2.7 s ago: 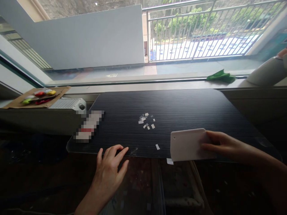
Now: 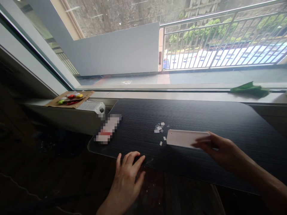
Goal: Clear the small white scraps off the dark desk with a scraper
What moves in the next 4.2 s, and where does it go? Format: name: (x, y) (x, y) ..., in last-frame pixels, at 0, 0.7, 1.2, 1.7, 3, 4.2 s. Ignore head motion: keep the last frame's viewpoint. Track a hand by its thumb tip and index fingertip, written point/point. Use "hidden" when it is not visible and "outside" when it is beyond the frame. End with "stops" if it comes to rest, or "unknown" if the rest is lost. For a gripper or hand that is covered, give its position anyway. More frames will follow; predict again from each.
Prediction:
white plastic scraper: (187, 139) (176, 132) (180, 137) (177, 144) (176, 163) (185, 133)
small white scrap: (169, 137) (169, 137) (169, 137) (169, 137) (169, 137) (171, 147)
right hand: (197, 140)/(194, 138) (184, 138)/(182, 137) (188, 145)/(187, 144) (184, 148)/(185, 147) (189, 165)/(187, 167) (193, 137)/(193, 136)

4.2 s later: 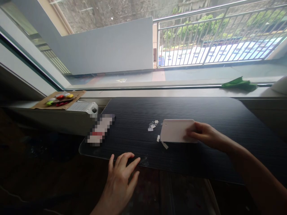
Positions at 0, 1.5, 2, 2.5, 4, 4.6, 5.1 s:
white plastic scraper: (178, 131) (194, 152) (200, 149) (187, 151) (170, 162) (179, 158) (187, 138)
small white scrap: (165, 145) (180, 171) hidden hidden hidden hidden hidden
left hand: (131, 170)/(140, 160) (133, 169)/(139, 159) (133, 169)/(139, 159) (130, 170)/(137, 159) (133, 171)/(138, 159) (138, 171)/(144, 164) (135, 167)/(141, 159)
right hand: (186, 134)/(186, 133) (203, 155)/(202, 153) (211, 155)/(208, 153) (192, 161)/(193, 160) (178, 167)/(176, 167) (187, 166)/(184, 163) (193, 146)/(193, 143)

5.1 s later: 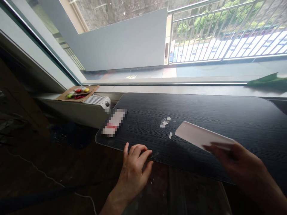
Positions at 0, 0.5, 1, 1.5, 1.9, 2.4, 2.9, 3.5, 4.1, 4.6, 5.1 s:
white plastic scraper: (203, 137) (182, 123) (181, 122) (189, 121) (192, 125) (188, 133) (197, 136) (212, 145) (212, 134) (212, 147) (211, 153)
small white scrap: (170, 136) (170, 136) (170, 136) (170, 136) (170, 136) (168, 138) (175, 140) (177, 145) (177, 145) (192, 161) (192, 167)
left hand: (147, 160)/(152, 154) (141, 162)/(147, 155) (141, 163)/(148, 154) (142, 164)/(148, 154) (142, 163)/(148, 154) (142, 163)/(148, 154) (142, 163)/(148, 154) (142, 163)/(148, 154) (141, 162)/(146, 153) stops
right hand: (210, 146)/(209, 143) (197, 130)/(192, 129) (194, 127)/(189, 126) (197, 128)/(196, 127) (200, 132)/(198, 131) (203, 140)/(199, 138) (211, 143)/(209, 142) (219, 149)/(218, 148) (226, 142)/(224, 140) (224, 152)/(225, 150) (225, 158)/(221, 154)

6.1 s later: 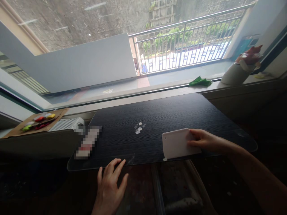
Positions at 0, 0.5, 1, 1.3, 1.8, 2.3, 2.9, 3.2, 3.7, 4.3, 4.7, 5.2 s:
white plastic scraper: (179, 143) (163, 134) (149, 126) (152, 130) (155, 129) (152, 134) (162, 127) (159, 130) stops
left hand: (121, 172)/(125, 161) (121, 173)/(125, 162) (121, 169)/(126, 162) (121, 165)/(126, 159) (133, 150)/(136, 142) (132, 150)/(135, 145) (132, 150)/(135, 144) (132, 149)/(134, 144) (131, 149)/(134, 144) (131, 147)/(134, 143) stops

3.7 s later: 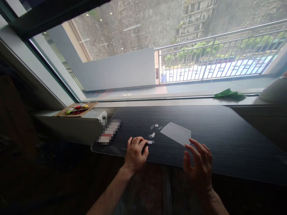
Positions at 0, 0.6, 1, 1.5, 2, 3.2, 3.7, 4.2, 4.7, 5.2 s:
white plastic scraper: (176, 134) (176, 134) (176, 134) (176, 134) (176, 134) (172, 137) (169, 142) (168, 149) (163, 137) (197, 138)
small white scrap: (150, 142) (150, 142) (150, 142) (150, 142) (150, 142) (150, 142) (150, 142) (150, 142) (149, 143) (175, 148)
left hand: (145, 146)/(148, 143) (144, 145)/(148, 142) (145, 144)/(148, 141) (144, 143)/(148, 141) (145, 144)/(149, 142) (139, 141)/(142, 138) (139, 141)/(143, 138) (139, 141)/(143, 139) (139, 141)/(143, 138) (145, 142)/(145, 137)
right hand: (187, 151)/(184, 145) (188, 149)/(184, 144) (188, 149)/(184, 144) (188, 149)/(182, 144) (187, 151)/(183, 147) (178, 134)/(177, 127) (175, 139)/(172, 131) (174, 145)/(170, 137) (169, 136)/(168, 126) (206, 137)/(202, 127)

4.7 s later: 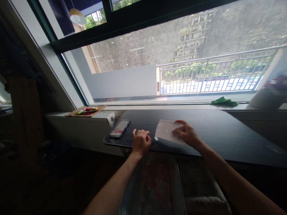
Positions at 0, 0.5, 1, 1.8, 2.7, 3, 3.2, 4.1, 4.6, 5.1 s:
white plastic scraper: (170, 131) (200, 133) (197, 138) (205, 141) (173, 125) (177, 126) (178, 128) (180, 128) (183, 131) (184, 133)
small white scrap: (156, 139) (179, 144) (179, 148) (180, 166) hidden hidden hidden hidden hidden hidden
left hand: (147, 136)/(150, 135) (152, 137)/(152, 134) (155, 148)/(149, 127) (155, 148)/(152, 131) (155, 137)/(158, 133) (155, 137)/(156, 132) (157, 137)/(158, 131) (158, 139)/(158, 133) (157, 134)/(157, 134) unknown
right hand: (175, 131)/(173, 123) (207, 132)/(203, 124) (201, 138)/(196, 130) (208, 138)/(201, 130) (179, 124)/(177, 118) (182, 125)/(180, 119) (183, 127)/(181, 120) (186, 127)/(183, 119) (190, 129)/(187, 123) (191, 131)/(189, 126)

